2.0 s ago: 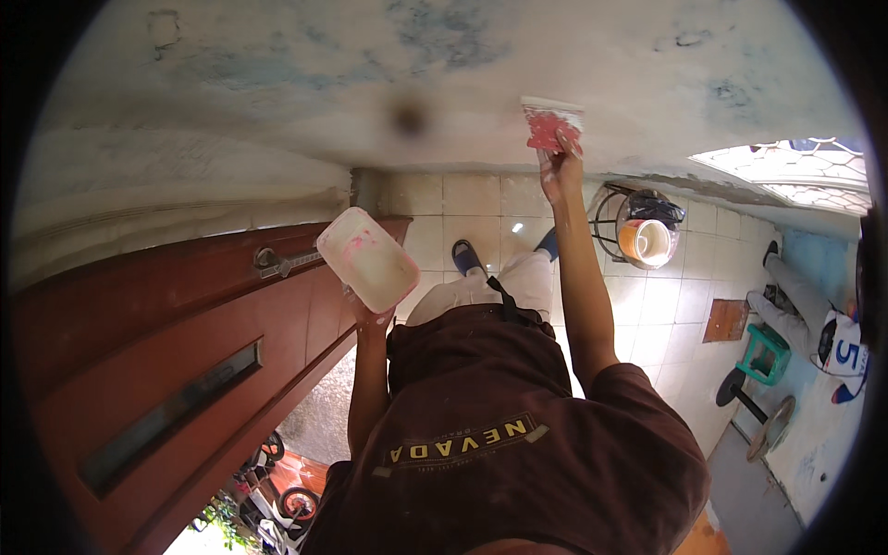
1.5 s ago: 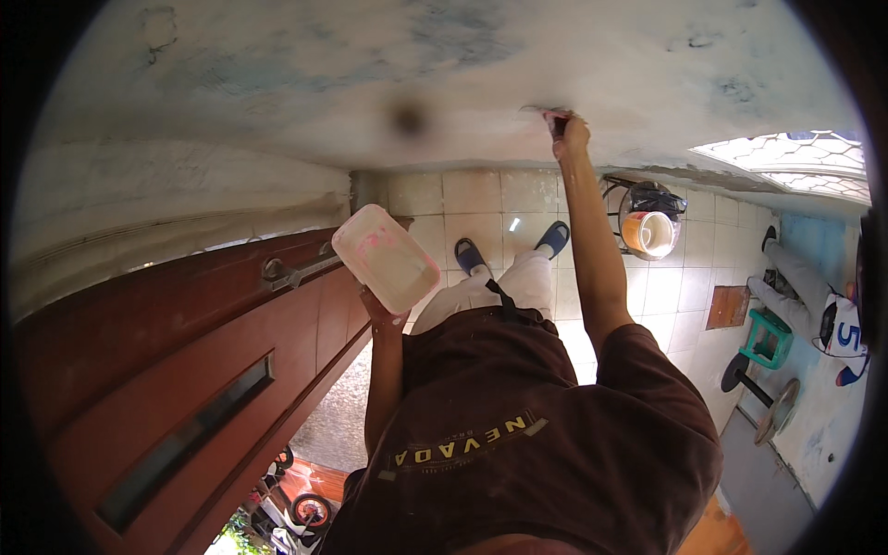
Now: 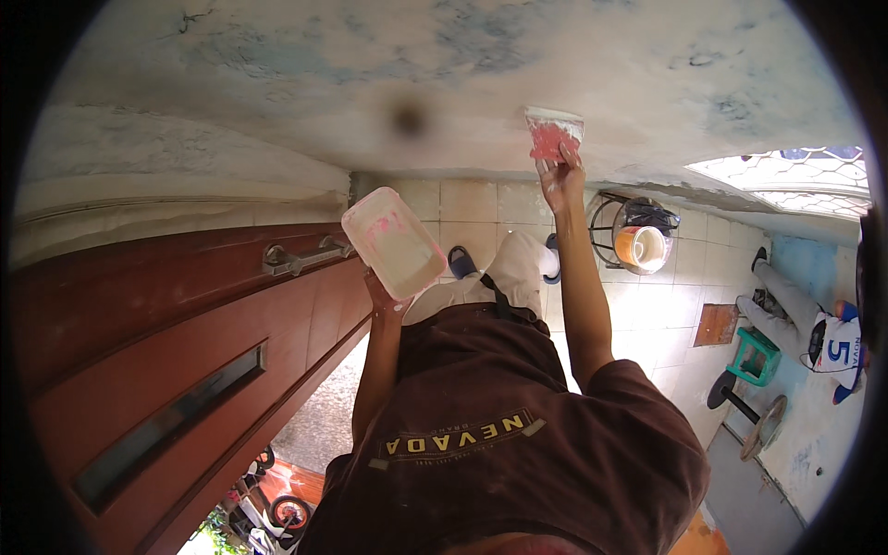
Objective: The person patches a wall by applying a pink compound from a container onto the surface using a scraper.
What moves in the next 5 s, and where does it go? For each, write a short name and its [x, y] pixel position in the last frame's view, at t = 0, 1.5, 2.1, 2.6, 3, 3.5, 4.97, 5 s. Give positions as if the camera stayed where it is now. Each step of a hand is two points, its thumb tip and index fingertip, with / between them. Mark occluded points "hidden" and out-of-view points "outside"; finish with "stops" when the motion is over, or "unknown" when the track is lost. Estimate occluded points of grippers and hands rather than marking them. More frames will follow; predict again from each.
pink plastic compound container: [394, 244] [428, 224] [456, 240] [448, 253] [452, 247] [427, 224] [405, 223] [413, 219]
red plastic scraper: [554, 133] [546, 170] [566, 161] [582, 119] [565, 168] [569, 108] [603, 127] [622, 124]
left hand: [388, 257]/[393, 231] [403, 236]/[424, 213] [431, 250]/[451, 219] [430, 274]/[443, 246] [449, 262]/[456, 239] [406, 237]/[421, 213] [379, 234]/[401, 210] [386, 232]/[406, 208]
right hand: [560, 146]/[560, 141] [551, 170]/[544, 162] [576, 167]/[574, 161] [601, 120]/[594, 117] [566, 164]/[559, 162] [594, 128]/[586, 122] [617, 133]/[614, 124] [634, 136]/[630, 125]

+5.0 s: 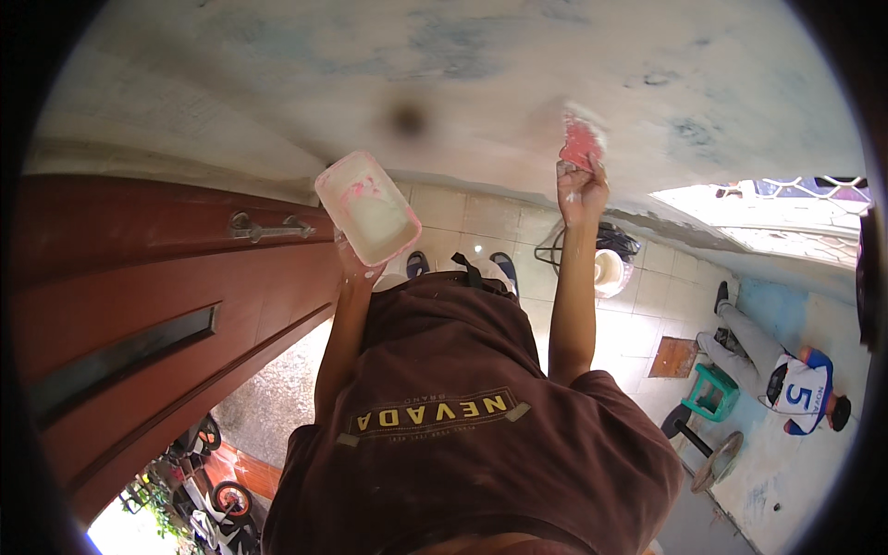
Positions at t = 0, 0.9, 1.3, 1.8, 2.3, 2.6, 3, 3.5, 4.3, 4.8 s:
pink plastic compound container: [368, 208] [545, 213] [547, 221] [566, 226] [564, 226] [553, 227] [555, 224] [551, 221] [462, 250] [457, 285]
red plastic scraper: [581, 140] [657, 228] [600, 234] [624, 220] [597, 218] [598, 212] [599, 206] [609, 222] [596, 189] [582, 175]
left hand: [342, 216]/[364, 197] [507, 208]/[535, 184] [518, 216]/[537, 189] [524, 218]/[557, 186] [524, 220]/[556, 190] [511, 227]/[542, 194] [514, 224]/[542, 193] [513, 221]/[545, 193] [443, 266]/[458, 237] [441, 296]/[459, 270]
right hand: [591, 153]/[590, 143] [662, 229]/[663, 224] [601, 243]/[604, 223] [629, 223]/[631, 202] [602, 224]/[608, 213] [603, 218]/[606, 199] [602, 211]/[606, 192] [621, 213]/[615, 202] [609, 194]/[606, 184] [585, 171]/[584, 167]

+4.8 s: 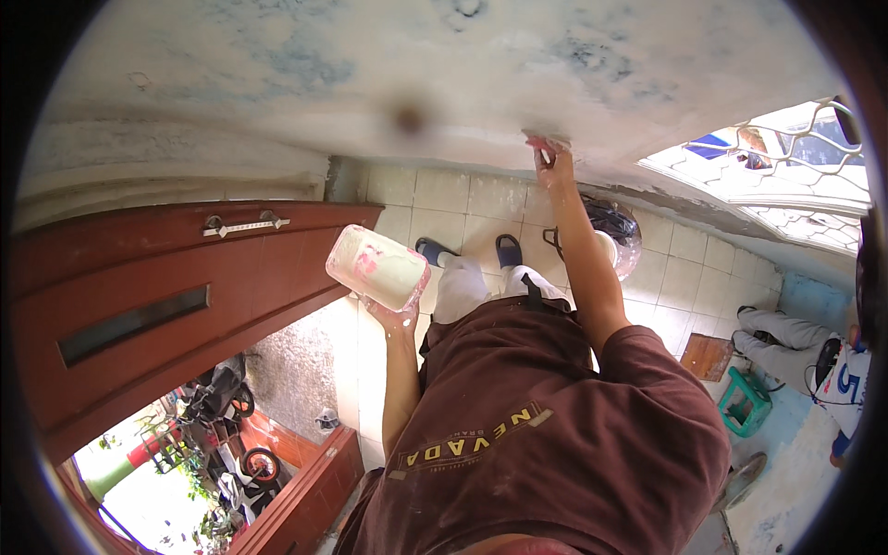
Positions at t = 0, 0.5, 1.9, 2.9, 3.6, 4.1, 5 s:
pink plastic compound container: [377, 268] [386, 261] [401, 232] [410, 224] [392, 237] [392, 230] [404, 226]
red plastic scraper: [544, 144] [542, 167] [594, 131] [602, 133] [512, 93] [522, 161] [589, 145]
left hand: [361, 278]/[379, 253] [364, 274]/[383, 249] [373, 244]/[395, 220] [384, 236]/[405, 213] [371, 254]/[386, 228] [369, 245]/[385, 216] [374, 232]/[397, 205]
right hand: [546, 140]/[545, 134] [540, 164]/[541, 159] [599, 149]/[599, 141] [609, 124]/[598, 119] [528, 94]/[508, 86] [528, 148]/[510, 145] [603, 138]/[596, 130]

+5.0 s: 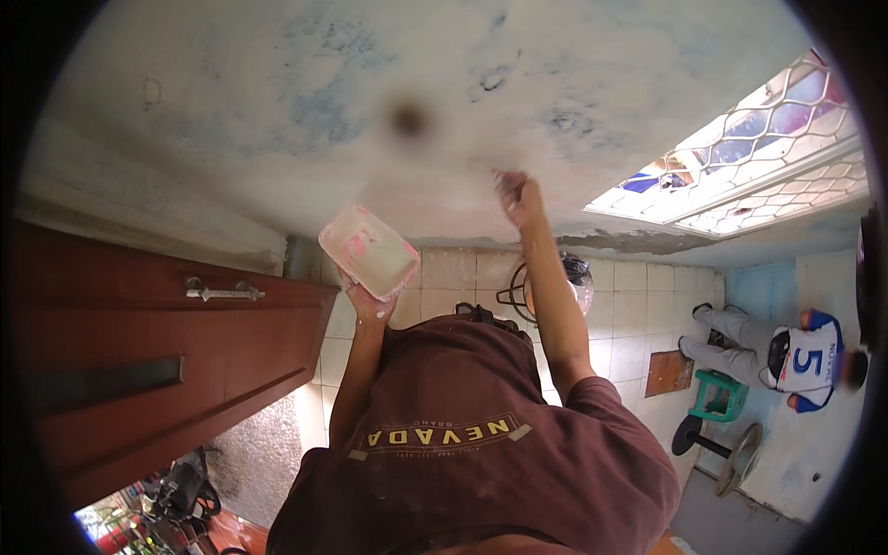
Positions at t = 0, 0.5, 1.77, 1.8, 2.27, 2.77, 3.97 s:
pink plastic compound container: [369, 253] [367, 258] [320, 291] [321, 290] [336, 292] [335, 292] hidden
red plastic scraper: [505, 180] [502, 180] [313, 310] [313, 309] [354, 287] [339, 275] [319, 300]
left hand: [345, 257]/[363, 236] [336, 266]/[359, 239] [290, 291]/[317, 261] [291, 290]/[319, 261] [288, 290]/[330, 268] [290, 291]/[335, 267] unknown
right hand: [515, 172]/[509, 167] [522, 196]/[513, 184] [327, 318]/[338, 306] [327, 318]/[338, 306] [358, 290]/[367, 281] [349, 286]/[362, 277] [324, 311]/[335, 291]

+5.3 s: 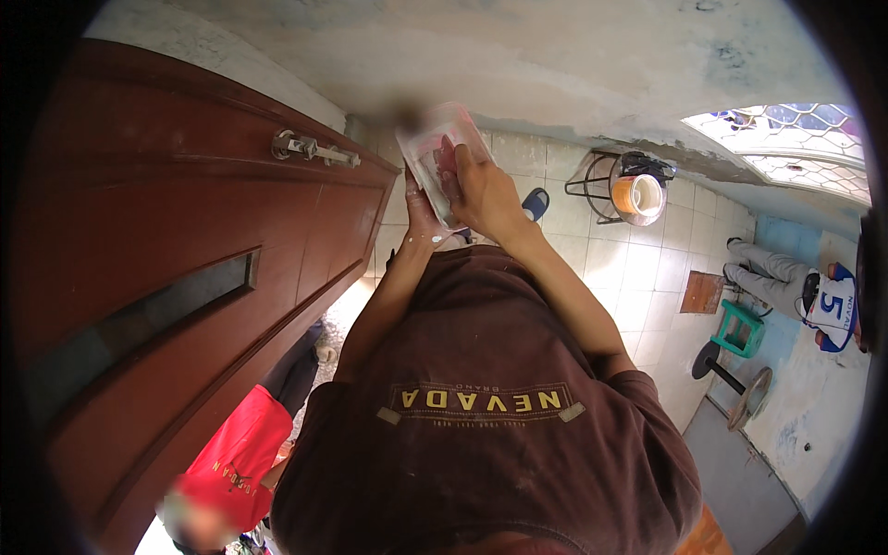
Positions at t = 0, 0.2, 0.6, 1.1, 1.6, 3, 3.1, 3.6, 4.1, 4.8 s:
pink plastic compound container: [444, 164] [437, 168] [443, 166] [445, 137] [450, 171] [389, 199] [390, 198] [379, 176] [377, 164] [383, 159]
red plastic scraper: [444, 164] [440, 169] [490, 139] [540, 94] [514, 94] [521, 54] [532, 46] [501, 60] [534, 93] [514, 86]
left hand: [403, 162]/[441, 143] [402, 162]/[440, 145] [405, 157]/[442, 139] [405, 143]/[436, 123] [427, 184]/[445, 161] [359, 205]/[387, 189] [361, 201]/[388, 185] [351, 179]/[387, 159] [347, 169]/[384, 153] [358, 161]/[389, 141]
right hand: [455, 181]/[462, 160] [454, 181]/[462, 160] [509, 132]/[502, 138] [561, 105]/[556, 97] [517, 90]/[510, 87] [525, 54]/[516, 50] [543, 48]/[536, 43] [506, 56]/[498, 54] [533, 87]/[527, 84] [532, 81]/[517, 78]

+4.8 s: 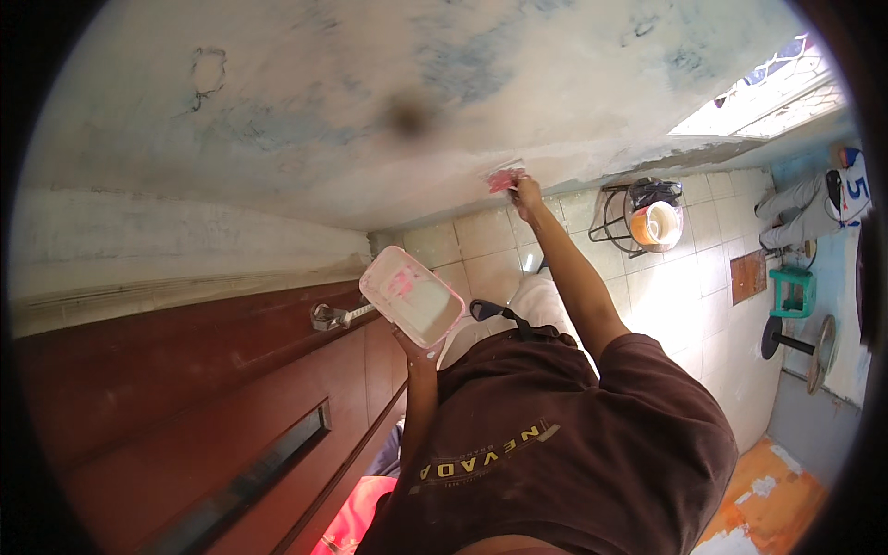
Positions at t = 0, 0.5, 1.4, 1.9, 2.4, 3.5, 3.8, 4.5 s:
pink plastic compound container: [411, 297] [418, 282] [416, 288] [415, 281] stops
red plastic scraper: [505, 176] [531, 71] [486, 169] [591, 120] [524, 115] [537, 128] [546, 184] [578, 122]
left hand: [389, 307]/[410, 276] [392, 293]/[408, 268] stops
right hand: [520, 165]/[505, 167] [558, 92]/[549, 85] [506, 161]/[489, 159] [602, 134]/[589, 121] [549, 122]/[531, 114] [553, 134]/[554, 128] [545, 183]/[542, 180] [583, 119]/[568, 108]

